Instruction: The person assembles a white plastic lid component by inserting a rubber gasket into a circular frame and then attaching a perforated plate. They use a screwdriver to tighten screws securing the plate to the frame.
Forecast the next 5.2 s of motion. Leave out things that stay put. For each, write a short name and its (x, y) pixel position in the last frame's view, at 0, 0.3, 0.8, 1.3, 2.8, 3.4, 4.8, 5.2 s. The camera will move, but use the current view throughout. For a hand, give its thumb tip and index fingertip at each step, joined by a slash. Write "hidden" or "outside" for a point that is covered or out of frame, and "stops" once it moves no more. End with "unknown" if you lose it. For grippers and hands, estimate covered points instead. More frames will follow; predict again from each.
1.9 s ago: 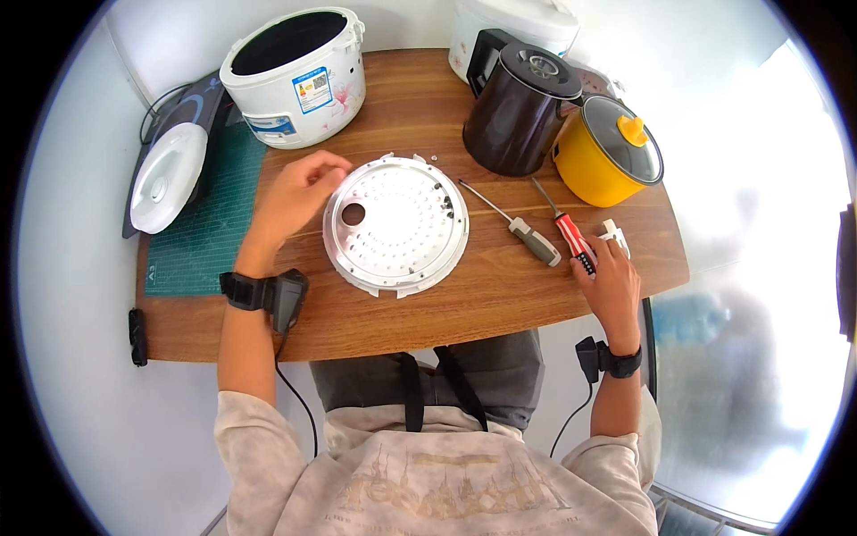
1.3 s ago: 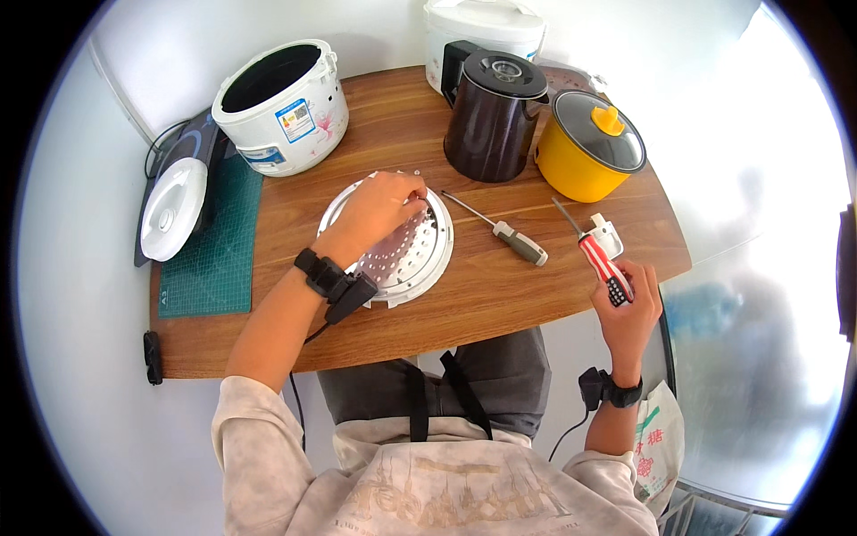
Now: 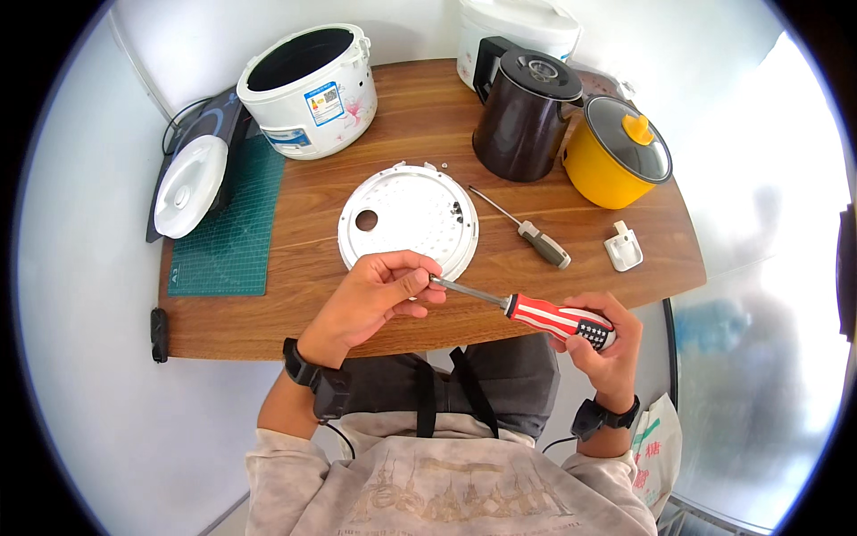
stars-and-stripes handled screwdriver: (541, 315) (551, 309) (535, 289) (528, 244) (453, 232) (441, 243) stops
small metal screw: (433, 277) (443, 291) (425, 274) (426, 280) (430, 281) hidden hidden hidden
left hand: (423, 272)/(439, 271) (436, 286)/(444, 285) (415, 270)/(429, 267) (412, 265)/(415, 255) (429, 289)/(428, 276) (431, 285)/(429, 276) (436, 288)/(434, 273) (439, 284)/(441, 252)
right hand: (568, 339)/(567, 307) (586, 320)/(594, 289) (561, 326)/(588, 257) (531, 257)/(562, 186) (444, 245)/(454, 178) (438, 267)/(441, 205) (422, 235)/(476, 216) (427, 241)/(489, 232)

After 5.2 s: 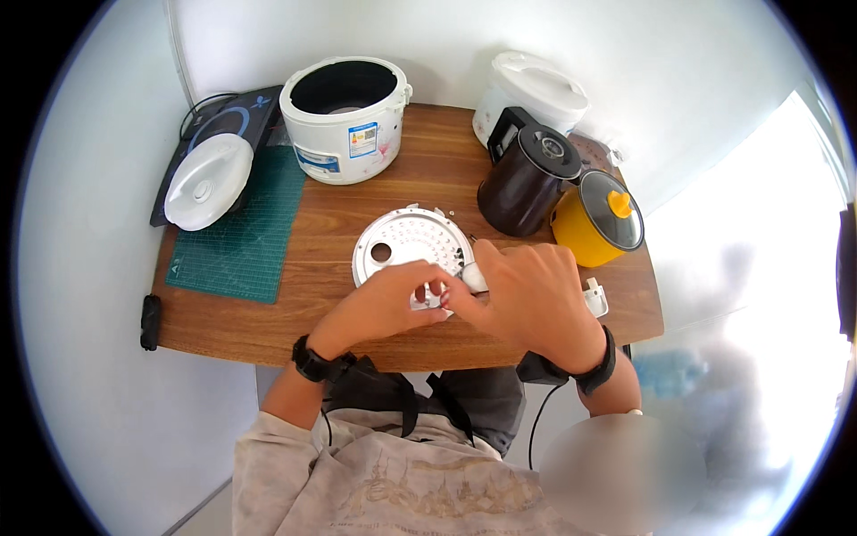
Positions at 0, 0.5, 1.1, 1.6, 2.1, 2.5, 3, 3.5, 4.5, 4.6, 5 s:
left hand: (443, 316)/(448, 290) (449, 317)/(454, 289) (417, 317)/(415, 308) stops
right hand: (452, 284)/(497, 282) (475, 312)/(452, 271) (454, 284)/(488, 265) (475, 310)/(483, 277) (456, 312)/(447, 277) (469, 278)/(483, 252) (472, 306)/(451, 272) (466, 276)/(485, 251) (452, 291)/(460, 265) (457, 294)/(460, 268) (473, 307)/(465, 268)

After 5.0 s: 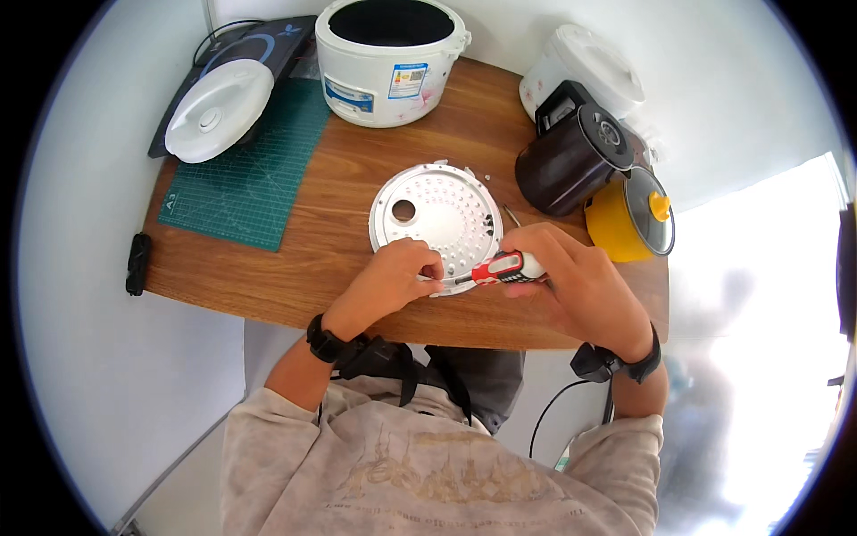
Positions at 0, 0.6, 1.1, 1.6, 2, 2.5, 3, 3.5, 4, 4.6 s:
stars-and-stripes handled screwdriver: (498, 269) (499, 263) (508, 266) (518, 271) (534, 265) (551, 263) (548, 261) (545, 257) (537, 260) (521, 261)
small metal screw: hidden hidden hidden hidden hidden (428, 257) (424, 256) (419, 243) (442, 263) (450, 275)
left hand: (439, 288)/(433, 276) (440, 287)/(433, 277) (445, 273)/(446, 272) (439, 269)/(442, 263) (431, 264)/(436, 256) (423, 260)/(422, 251) (422, 262)/(418, 255) (417, 253)/(413, 245) (422, 265)/(425, 246) (407, 283)/(410, 272)
right hand: (510, 288)/(512, 245) (504, 278)/(515, 237) (514, 281)/(525, 243) (520, 288)/(534, 252) (538, 279)/(556, 241) (571, 273)/(593, 237) (564, 269)/(593, 233) (557, 274)/(589, 232) (546, 276)/(575, 231) (532, 274)/(549, 233)

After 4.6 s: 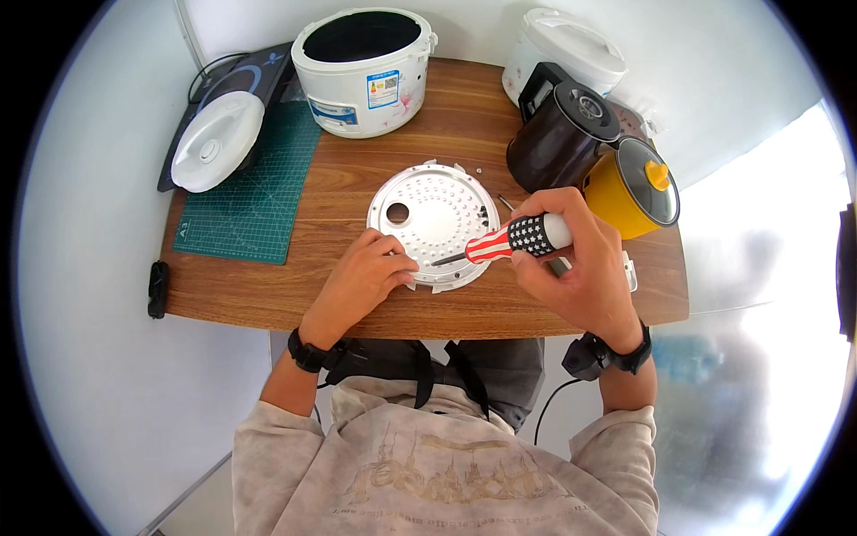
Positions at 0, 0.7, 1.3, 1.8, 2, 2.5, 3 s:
stars-and-stripes handled screwdriver: (503, 243) (514, 256) (534, 259) (502, 263) (496, 265) (494, 266) (469, 272)
round white lid frame with perforated plate: (434, 226) (441, 238) (448, 242) stops
small metal screw: (434, 264) (451, 277) (461, 275) (438, 291) (438, 294) (438, 293) hidden
left hand: (410, 282)/(413, 271) (432, 304)/(434, 291) (427, 303)/(436, 287) (434, 300)/(434, 284) stops
right hand: (517, 255)/(527, 211) (532, 265)/(537, 227) (553, 271)/(558, 231) (523, 274)/(525, 234) (517, 275)/(518, 236) (512, 278)/(513, 238) (474, 289)/(471, 243)

